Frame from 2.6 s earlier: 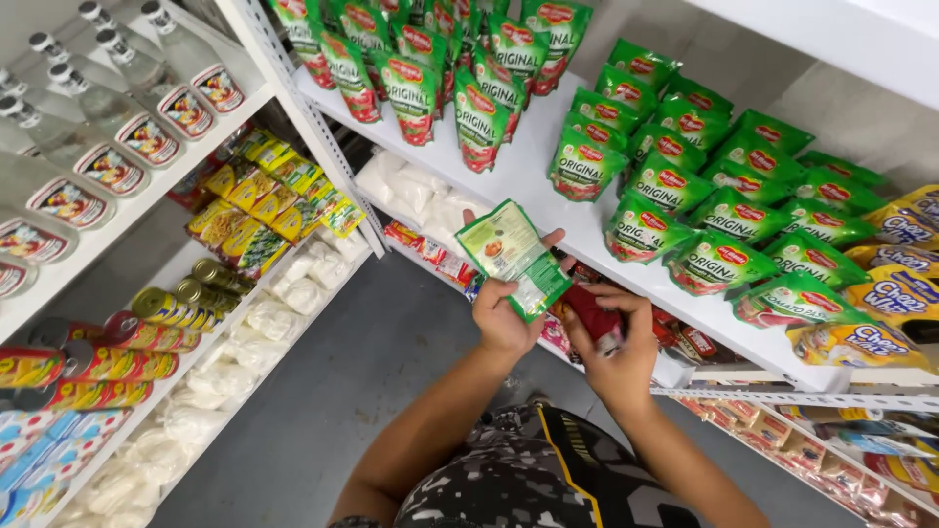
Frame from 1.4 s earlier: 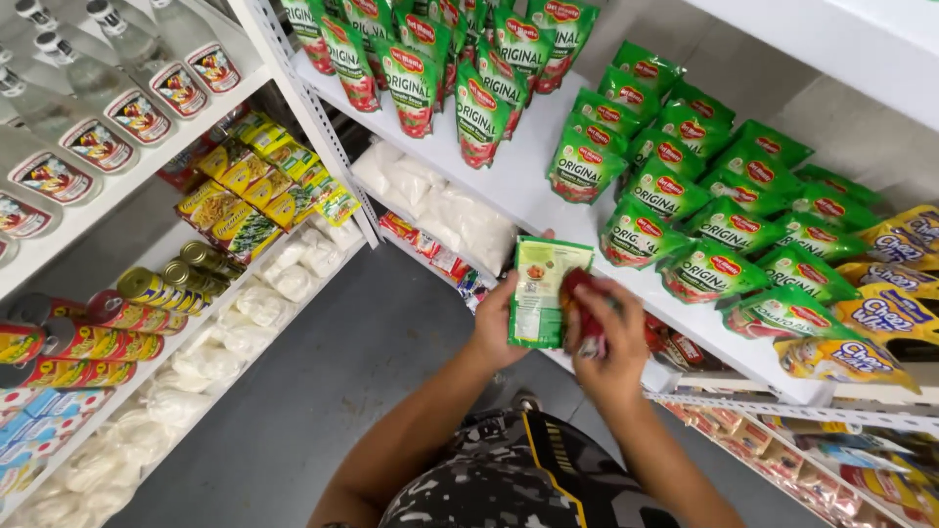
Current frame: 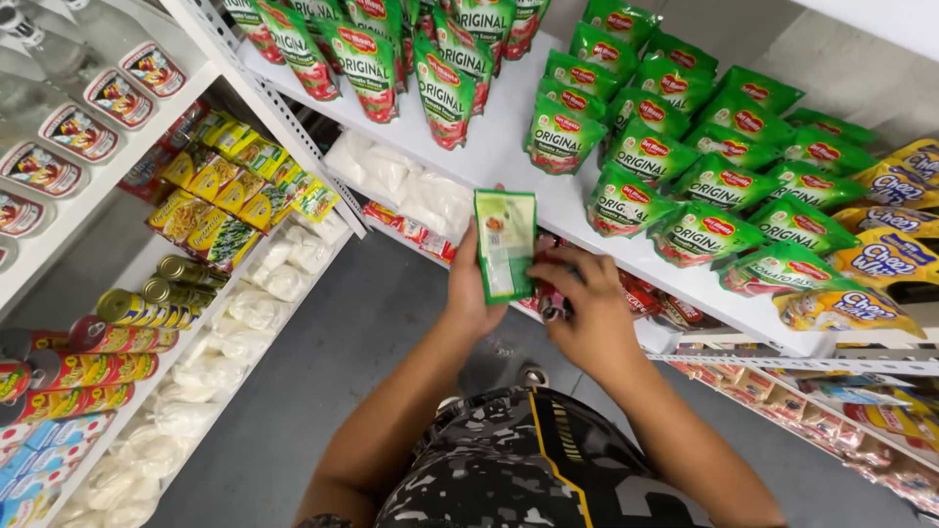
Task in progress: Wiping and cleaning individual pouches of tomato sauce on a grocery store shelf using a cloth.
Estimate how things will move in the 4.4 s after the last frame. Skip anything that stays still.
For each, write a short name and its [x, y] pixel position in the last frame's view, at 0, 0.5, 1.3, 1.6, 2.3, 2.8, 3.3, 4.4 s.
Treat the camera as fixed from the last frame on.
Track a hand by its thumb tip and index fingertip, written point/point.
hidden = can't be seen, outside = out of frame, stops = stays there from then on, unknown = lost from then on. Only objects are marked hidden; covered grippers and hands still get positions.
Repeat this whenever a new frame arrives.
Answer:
green tomato sauce pouch: [505, 245] [538, 189] [548, 169] [554, 170] stops
green tomato sauce pouch: [560, 138] [560, 138] [560, 138] [560, 138] [576, 131] [577, 121] [618, 84] [548, 274]
dark red cloth: [550, 290] [550, 272] [553, 239] [550, 241] [560, 225] [604, 144] [662, 166] [584, 274]
left hand: [475, 216]/[509, 204] [567, 194]/[483, 143] [582, 182]/[520, 139] [589, 187]/[528, 136] [570, 134]/[574, 126] [569, 115]/[572, 103] [624, 41]/[633, 23] [510, 258]/[557, 254]
right hand: [549, 309]/[527, 270] [530, 288]/[566, 224] [531, 251]/[571, 207] [528, 251]/[577, 203] [532, 243]/[545, 202] [620, 170]/[601, 138] [663, 192]/[614, 134] [558, 279]/[577, 239]

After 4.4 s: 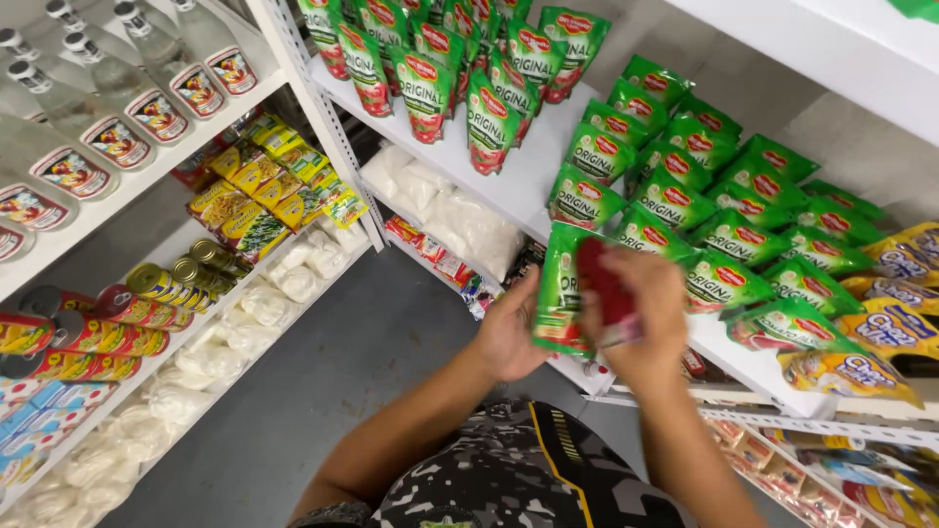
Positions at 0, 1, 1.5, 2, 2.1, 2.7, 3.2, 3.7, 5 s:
green tomato sauce pouch: [566, 290] [549, 324] [546, 307] [553, 319] [553, 328] [551, 269] [554, 272] [548, 304] [544, 273]
dark red cloth: [605, 290] [606, 326] [596, 332] [619, 316] [595, 327] [563, 346] [599, 336] [583, 307] [580, 344]
left hand: [531, 271]/[576, 273] [528, 297]/[568, 306] [522, 285]/[561, 285] [536, 290]/[578, 296] [546, 301]/[574, 300] [515, 244]/[552, 255] [517, 244]/[555, 259] [534, 275]/[564, 290] [505, 257]/[546, 254]
right hand: [578, 293]/[602, 257] [587, 328]/[612, 292] [573, 332]/[600, 300] [598, 321]/[625, 286] [573, 334]/[598, 296] [541, 343]/[555, 312] [574, 325]/[596, 300] [568, 305]/[581, 275] [561, 336]/[574, 312]

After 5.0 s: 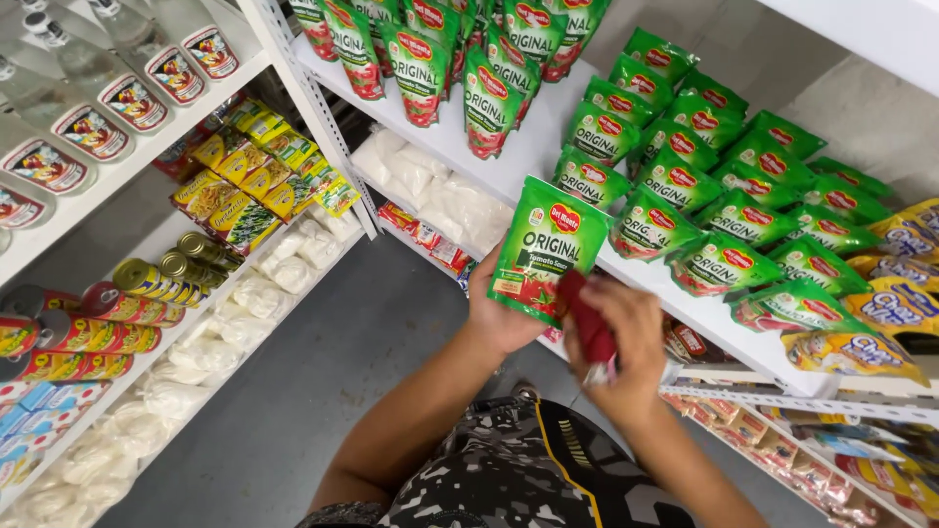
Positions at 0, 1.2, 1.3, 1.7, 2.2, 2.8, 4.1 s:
green tomato sauce pouch: [547, 251] [573, 252] [562, 261] [567, 259] [575, 270] [546, 275] [557, 297]
dark red cloth: [587, 323] [544, 313] [542, 340] [537, 336] [545, 346] [583, 333] [589, 313]
left hand: [507, 235]/[549, 231] [526, 262]/[546, 273] [521, 242]/[560, 257] [526, 250]/[567, 263] [537, 255]/[581, 273] [510, 264]/[548, 270] [539, 278]/[556, 273]
right hand: [567, 314]/[581, 290] [536, 323]/[525, 280] [545, 369]/[519, 313] [543, 360]/[522, 305] [550, 362]/[529, 319] [566, 327]/[568, 299] [563, 316]/[582, 282]

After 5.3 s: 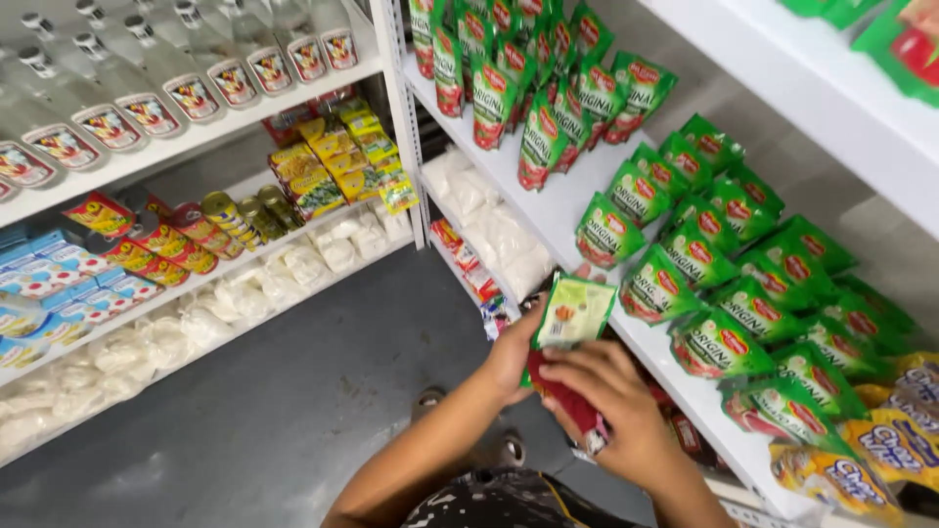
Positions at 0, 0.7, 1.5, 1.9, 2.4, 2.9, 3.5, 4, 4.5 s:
green tomato sauce pouch: [569, 326] [566, 354] [585, 354] [590, 389] [599, 392] [595, 396] [596, 353] [573, 338] [549, 323]
dark red cloth: [569, 399] [605, 364] [605, 397] [646, 382] [626, 426] [660, 380] [618, 381] [587, 382] [574, 359]
left hand: [541, 301]/[577, 306] [541, 318]/[582, 300] [585, 340]/[609, 338] [590, 364]/[618, 361] [592, 364]/[621, 366] [591, 370]/[613, 382] [584, 348]/[614, 324] [557, 298]/[596, 288] [537, 279]/[582, 272]
right hand: [548, 410]/[542, 368] [590, 387]/[601, 339] [583, 413]/[597, 367] [623, 387]/[652, 358] [626, 443]/[614, 403] [640, 384]/[664, 347] [599, 395]/[612, 351] [571, 405]/[574, 358] [554, 376]/[569, 326]

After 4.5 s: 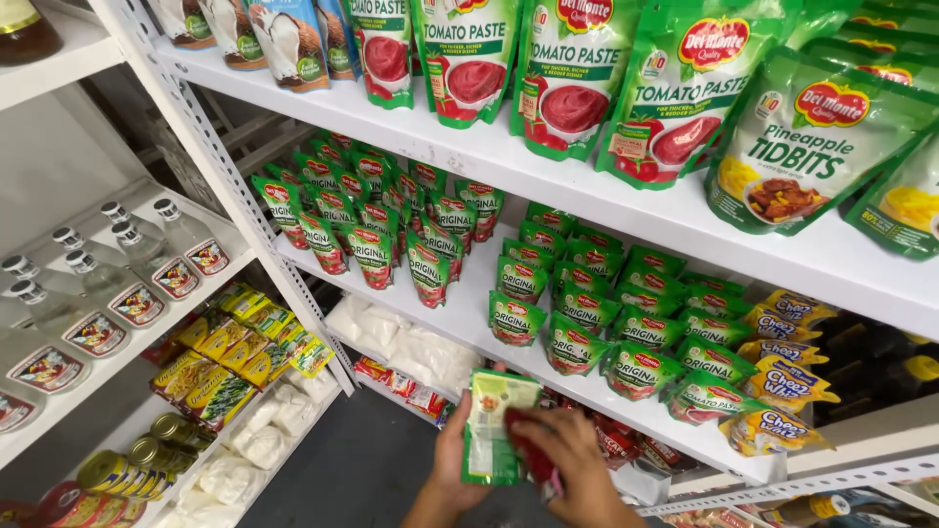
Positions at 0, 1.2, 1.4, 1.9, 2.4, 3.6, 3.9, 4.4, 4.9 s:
green tomato sauce pouch: [497, 427] [450, 356] [452, 353] [455, 357] [449, 365] [487, 413] [471, 392] [451, 398] [463, 406]
dark red cloth: [533, 450] [505, 428] [525, 420] [529, 448] [525, 456] [472, 423] [452, 472] [515, 444] [523, 466]
left hand: [469, 391]/[504, 365] [426, 354]/[455, 309] [432, 354]/[420, 304] [440, 364]/[420, 305] [433, 372]/[404, 319] [426, 361]/[501, 366] [410, 366]/[470, 333] [427, 404]/[449, 333] [438, 408]/[462, 339]
right hand: [525, 476]/[514, 422] [492, 432]/[502, 394] [506, 412]/[515, 384] [528, 417]/[534, 406] [515, 434]/[523, 420] [465, 434]/[456, 399] [451, 490]/[435, 449] [504, 454]/[507, 414] [512, 464]/[510, 433]

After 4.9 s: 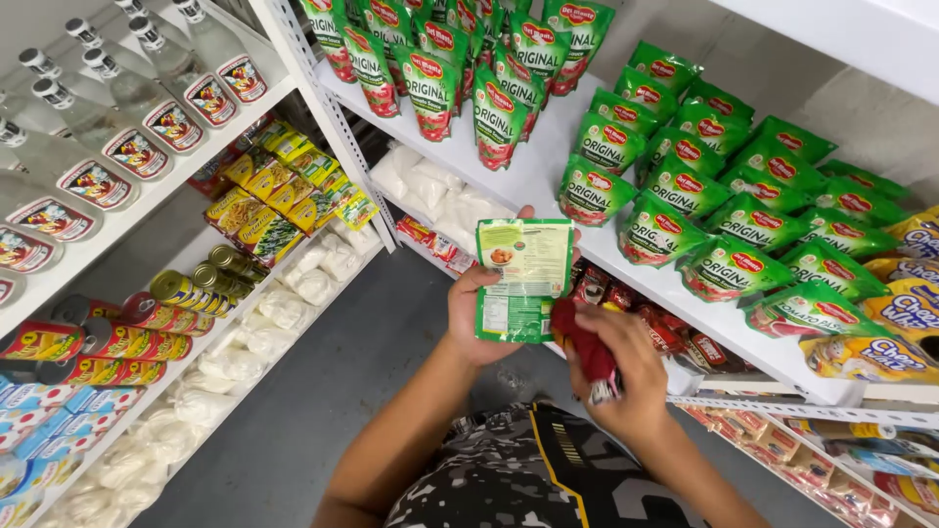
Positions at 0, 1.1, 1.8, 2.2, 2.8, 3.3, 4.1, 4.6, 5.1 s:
green tomato sauce pouch: [522, 279] [537, 308] [525, 290] [532, 291] [513, 299] [518, 299] [501, 258] [503, 255] [509, 241]
dark red cloth: [587, 348] [591, 289] [530, 355] [540, 347] [574, 305] [559, 293] [563, 343] [569, 344] [598, 334]
left hand: [496, 277]/[528, 206] [526, 286]/[562, 239] [501, 273]/[542, 234] [513, 277]/[546, 237] [490, 275]/[534, 240] [500, 275]/[534, 258] [464, 235]/[494, 197] [465, 245]/[468, 192] [473, 236]/[491, 172]
right hand: [572, 343]/[579, 314] [578, 299]/[591, 258] [546, 382]/[520, 334] [525, 370]/[527, 322] [560, 320]/[566, 277] [538, 308]/[555, 265] [545, 350]/[564, 325] [558, 328]/[563, 298] [571, 336]/[571, 295]

